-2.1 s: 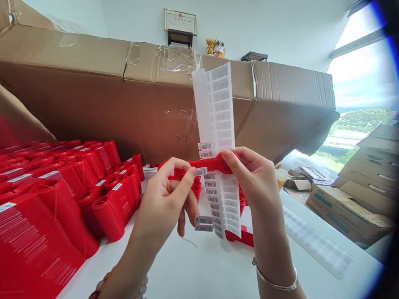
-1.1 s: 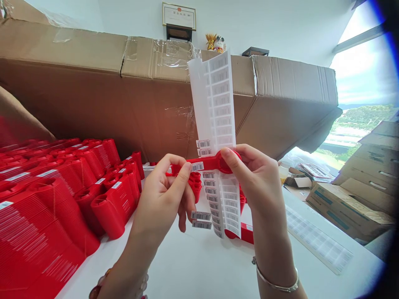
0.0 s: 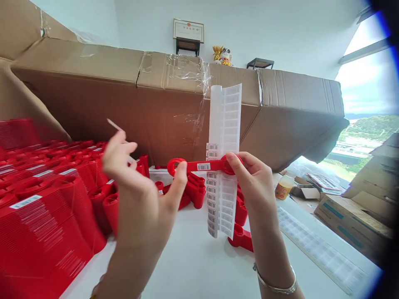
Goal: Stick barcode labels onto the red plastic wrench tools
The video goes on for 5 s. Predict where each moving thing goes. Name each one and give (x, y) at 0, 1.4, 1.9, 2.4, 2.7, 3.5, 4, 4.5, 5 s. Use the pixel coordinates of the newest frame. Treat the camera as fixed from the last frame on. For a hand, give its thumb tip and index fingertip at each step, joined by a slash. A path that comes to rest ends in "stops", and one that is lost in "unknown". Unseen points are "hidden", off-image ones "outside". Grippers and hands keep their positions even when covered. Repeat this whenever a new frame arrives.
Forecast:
bunch of red plastic wrenches: (206, 166) (197, 172) (201, 170) (195, 170) (199, 171) (206, 169) (203, 177) (202, 180) (202, 181)
white barcode label sheet: (223, 158) (206, 167) (209, 169) (206, 168) (208, 175) (211, 173) (204, 175) stops
barcode sticker: (204, 166) (199, 173) (205, 170) (196, 170) (203, 172) hidden hidden hidden hidden
barcode sticker: hidden hidden hidden hidden hidden (150, 140) (189, 178) (189, 181) (189, 182)
left hand: (187, 167)/(145, 144) (183, 165)/(183, 174) (174, 158)/(181, 175) (190, 162)/(175, 161) (178, 159)/(179, 179) (155, 149)/(150, 145) (186, 172)/(174, 174) (186, 178)/(175, 177) (186, 176)/(174, 176)
right hand: (227, 152)/(222, 159) (217, 170)/(207, 169) (222, 166)/(213, 170) (220, 169)/(211, 173) (222, 167)/(212, 172) (228, 171)/(219, 175) (223, 179)/(215, 182) (223, 181)/(214, 185) (223, 183)/(214, 186)

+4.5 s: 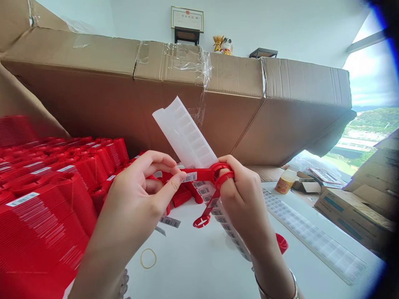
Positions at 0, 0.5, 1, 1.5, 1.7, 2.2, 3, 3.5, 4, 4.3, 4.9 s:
bunch of red plastic wrenches: (203, 175) (203, 176) (202, 176) (201, 169) (202, 170) (204, 167) (204, 168) (207, 165) (206, 169) (204, 176) (203, 180)
barcode sticker: (190, 176) (189, 177) (188, 176) (192, 168) (188, 169) (198, 167) (203, 168) (216, 190) (211, 193) (207, 202) (207, 206)
barcode sticker: hidden hidden hidden hidden hidden hidden hidden hidden (161, 157) (182, 177) (185, 183)
left hand: (186, 173)/(175, 172) (186, 171)/(174, 171) (188, 169)/(173, 169) (184, 161)/(161, 164) (192, 161)/(166, 157) (183, 155)/(172, 158) (169, 154)/(174, 172) unknown
right hand: (225, 176)/(215, 180) (225, 177)/(216, 181) (223, 180)/(212, 182) (222, 169)/(212, 172) (220, 169)/(210, 173) (224, 163)/(216, 169) (220, 160)/(214, 167) (225, 161)/(216, 167) (226, 165)/(218, 173) (221, 170)/(213, 179) (221, 172)/(214, 182)

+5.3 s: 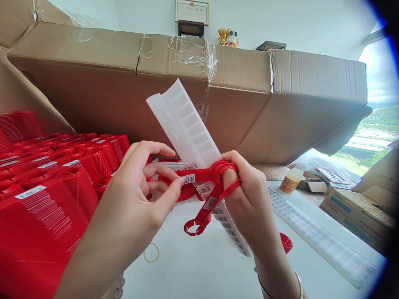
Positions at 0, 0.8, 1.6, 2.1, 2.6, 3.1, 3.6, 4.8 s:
bunch of red plastic wrenches: (207, 176) (207, 177) (209, 165) (208, 165) (213, 161) (216, 165) (212, 162) (207, 179)
white barcode label sheet: (201, 162) (200, 163) (213, 163) (214, 166) (217, 164) (219, 168) (217, 168) (204, 175)
barcode sticker: (188, 179) (188, 177) (197, 163) (199, 163) (207, 160) (213, 167) (222, 189) (213, 210)
left hand: (189, 177)/(173, 159) (186, 172)/(176, 161) (185, 151)/(169, 147) (193, 152)/(169, 139) (172, 146)/(168, 172) (181, 161)/(190, 165) (176, 149)/(172, 152) (177, 174)/(157, 146)
right hand: (226, 169)/(218, 180) (224, 170)/(217, 181) (231, 162)/(221, 169) (230, 157)/(220, 167) (231, 153)/(222, 162) (228, 155)/(224, 165) (231, 158)/(224, 166) (222, 171)/(218, 185)

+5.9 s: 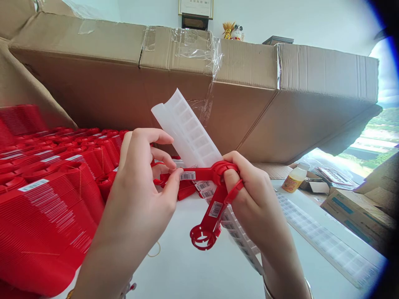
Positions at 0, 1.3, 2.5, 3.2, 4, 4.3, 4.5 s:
bunch of red plastic wrenches: (211, 177) (217, 158) (223, 159) (222, 162) (229, 177) (223, 173) (217, 181)
white barcode label sheet: (206, 172) (221, 160) (226, 163) (225, 157) (221, 155) (218, 155) (211, 164)
barcode sticker: (188, 175) (204, 157) (211, 161) (214, 163) hidden hidden hidden
left hand: (184, 170)/(173, 146) (186, 146)/(174, 143) (195, 163)/(175, 154) (178, 145)/(168, 164) (202, 176)/(204, 188) (202, 169)/(197, 169) (205, 170)/(204, 168)
right hand: (225, 168)/(221, 184) (237, 152)/(229, 161) (237, 149)/(231, 161) (243, 147)/(238, 163) (242, 158)/(232, 164) (240, 162)/(232, 167) (232, 167)/(224, 172)

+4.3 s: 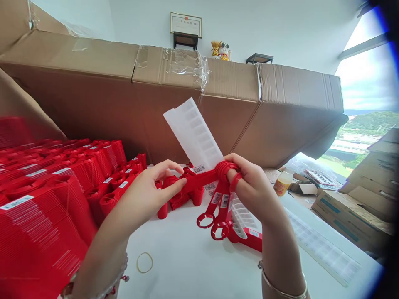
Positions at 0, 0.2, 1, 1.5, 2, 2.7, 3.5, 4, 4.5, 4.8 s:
bunch of red plastic wrenches: (212, 181) (207, 189) (199, 188) (203, 189) (208, 180) (205, 192) (205, 193) (204, 193) (201, 190) (203, 182)
white barcode label sheet: (207, 164) (200, 173) (194, 169) (199, 173) (209, 171) (206, 184) (205, 183) (204, 184) (207, 190) (211, 185)
barcode sticker: hidden hidden hidden (174, 168) (177, 172) (184, 180) (189, 182) (188, 182) (188, 178) (194, 170)
barcode sticker: hidden hidden hidden (170, 180) (196, 238) (177, 227) (178, 227) (179, 224) (180, 200) (159, 172)
left hand: (192, 178)/(187, 178) (195, 179)/(194, 177) (188, 169)/(183, 176) (176, 166)/(168, 171) (201, 191)/(191, 206) (185, 173)/(180, 191) (190, 175)/(182, 193) (190, 176)/(181, 191) (186, 173)/(173, 182) (158, 153)/(131, 152)
right hand: (227, 171)/(220, 176) (220, 175)/(213, 181) (213, 177)/(206, 179) (216, 174)/(209, 178) (225, 168)/(217, 171) (220, 174)/(214, 183) (222, 176)/(216, 185) (221, 177)/(214, 186) (214, 172)/(209, 181) (219, 168)/(213, 173)

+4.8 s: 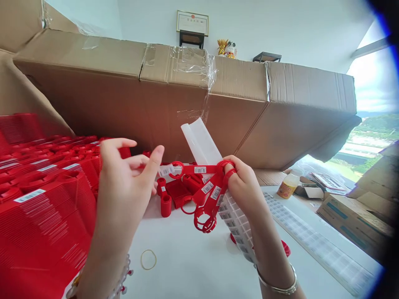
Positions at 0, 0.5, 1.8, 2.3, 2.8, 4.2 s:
bunch of red plastic wrenches: (209, 181) (208, 180) (214, 179) (214, 190) (215, 190) (209, 185)
white barcode label sheet: (217, 184) (214, 182) (211, 171) (206, 179) (206, 178) (205, 173)
barcode sticker: (166, 170) (164, 145) (143, 136) (194, 177) (194, 175) (189, 165)
left hand: (167, 151)/(139, 149) (195, 165)/(168, 153) (155, 147)/(142, 140) (190, 173)/(193, 179) (190, 174)/(194, 179) (196, 161)/(166, 149)
right hand: (225, 168)/(219, 173) (225, 165)/(217, 173) (227, 166)/(218, 170) (224, 171)/(216, 180) (226, 174)/(217, 182) (225, 168)/(216, 177)

